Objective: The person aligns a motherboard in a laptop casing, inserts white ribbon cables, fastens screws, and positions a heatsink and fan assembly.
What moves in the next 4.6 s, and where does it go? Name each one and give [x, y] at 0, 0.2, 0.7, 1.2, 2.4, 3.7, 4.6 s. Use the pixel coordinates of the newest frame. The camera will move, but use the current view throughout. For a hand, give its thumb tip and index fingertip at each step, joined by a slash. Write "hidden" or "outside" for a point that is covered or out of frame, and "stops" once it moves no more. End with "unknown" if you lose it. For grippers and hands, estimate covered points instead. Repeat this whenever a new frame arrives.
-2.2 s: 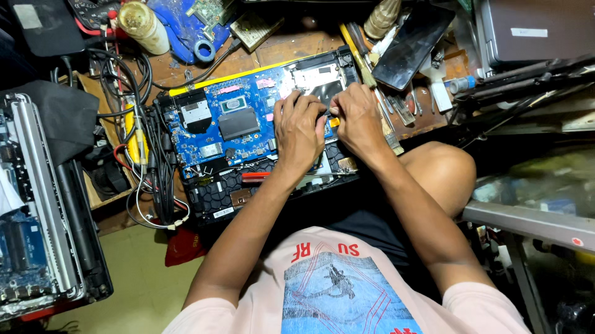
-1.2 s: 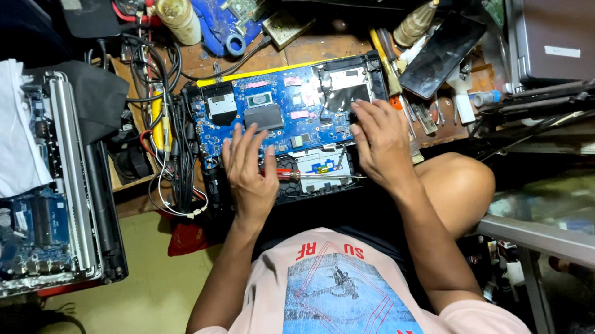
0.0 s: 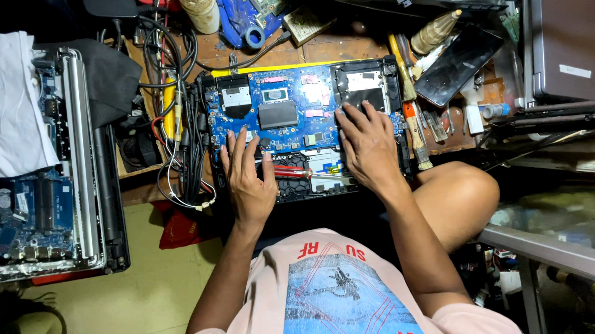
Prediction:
red-handled screwdriver: [308, 173] [308, 173] [308, 173] [308, 173] [326, 166] [293, 182] [293, 182]
left hand: [267, 153]/[259, 139] [248, 157]/[249, 145] [232, 165]/[229, 153] [266, 169]/[258, 156] [212, 167]/[207, 153] [208, 161]/[205, 155] [210, 160]/[205, 155]
right hand: [345, 132]/[336, 114] [344, 137]/[342, 112] [313, 172]/[307, 157] [308, 184]/[303, 170] [347, 167]/[342, 166] [212, 158]/[219, 158] [213, 155]/[220, 158]

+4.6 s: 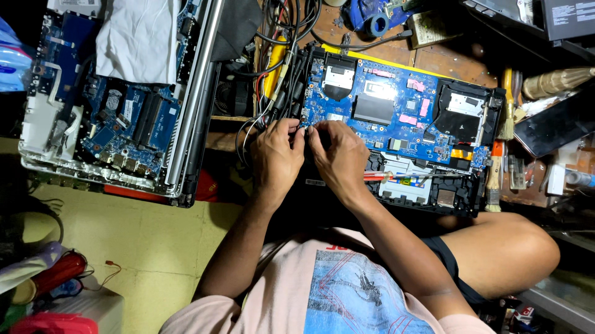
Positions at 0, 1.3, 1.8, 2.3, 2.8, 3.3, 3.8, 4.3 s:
left hand: [301, 130]/[298, 123] [304, 130]/[299, 122] [308, 126]/[310, 125] [322, 122]/[319, 122] [325, 116]/[322, 119] [323, 115]/[321, 116] [323, 116]/[321, 119] [325, 117]/[323, 122]
right hand: [313, 127]/[315, 132] [324, 128]/[318, 126] [326, 132]/[327, 110] [338, 126]/[338, 123] stops

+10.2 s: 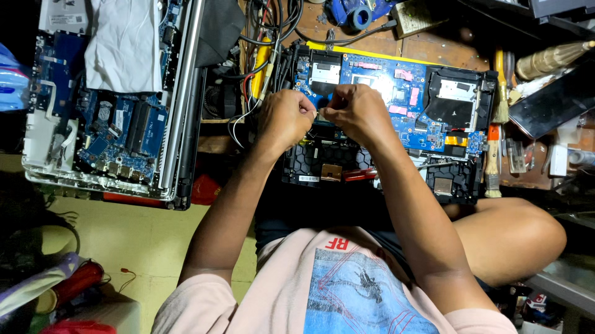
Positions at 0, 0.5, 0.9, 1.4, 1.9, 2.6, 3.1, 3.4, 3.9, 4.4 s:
left hand: [311, 115]/[314, 112] [311, 114]/[314, 112] [310, 115]/[313, 114] [313, 113]/[316, 111] [300, 116]/[302, 112] [320, 98]/[319, 97] [313, 110]/[312, 113] [314, 111]/[313, 112] [322, 106]/[312, 102] [312, 110]/[313, 111]

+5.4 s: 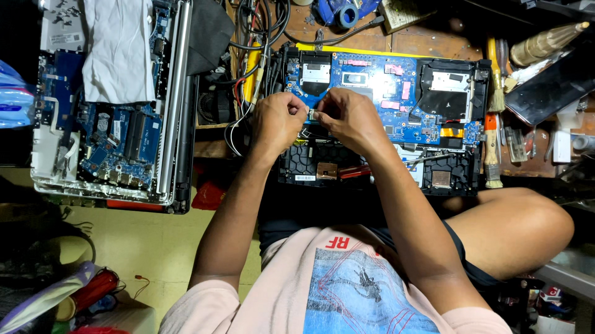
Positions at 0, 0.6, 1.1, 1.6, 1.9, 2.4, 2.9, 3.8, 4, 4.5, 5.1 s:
red-handled screwdriver: [365, 171] [365, 171] [365, 171] [365, 171] [365, 171] [365, 171] [365, 171] [396, 166] [454, 164] [510, 141] [471, 140]
left hand: [303, 112]/[305, 113] [302, 113]/[304, 114] [303, 114]/[304, 116] [304, 112]/[304, 114] [302, 112]/[304, 112] [269, 122]/[277, 109] [308, 146]/[298, 124] [372, 190]/[366, 174] [364, 180]/[355, 162] [335, 160]/[298, 132] [330, 152]/[301, 130]
right hand: [319, 118]/[320, 115] [317, 111]/[321, 111] [317, 110]/[319, 111] [317, 111]/[319, 111] [318, 112]/[319, 114] [314, 109]/[320, 109] [321, 117]/[314, 108] [412, 161]/[407, 160] [457, 171]/[457, 158] [484, 163]/[481, 154] [469, 159]/[452, 150]

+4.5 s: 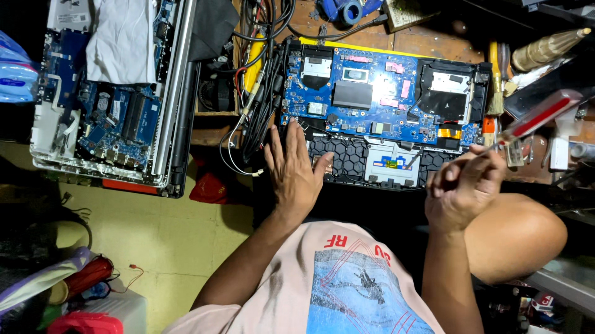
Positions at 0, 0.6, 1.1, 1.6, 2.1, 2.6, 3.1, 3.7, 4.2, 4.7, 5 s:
red-handled screwdriver: [504, 139] [467, 138] [482, 137] [464, 142] [458, 140] [458, 144] [456, 157] [462, 163] [463, 163] [470, 166] [563, 171]
left hand: [332, 153]/[297, 125] [326, 145]/[300, 123] [325, 141]/[297, 119] [383, 154]/[382, 136] [379, 148]/[378, 135] [378, 144]/[376, 140] [369, 138]/[368, 140] [361, 136]/[362, 144] [365, 139]/[366, 145] [371, 141]/[375, 148] [403, 143]/[413, 120]
right hand: [478, 161]/[475, 153] [463, 157]/[448, 148] [466, 159]/[462, 145] [430, 142]/[433, 138] [427, 140]/[429, 138] [426, 143]/[428, 143] [420, 151]/[423, 151] [429, 155]/[433, 155] [428, 154]/[432, 154] [436, 156]/[439, 156] [527, 153]/[534, 156]

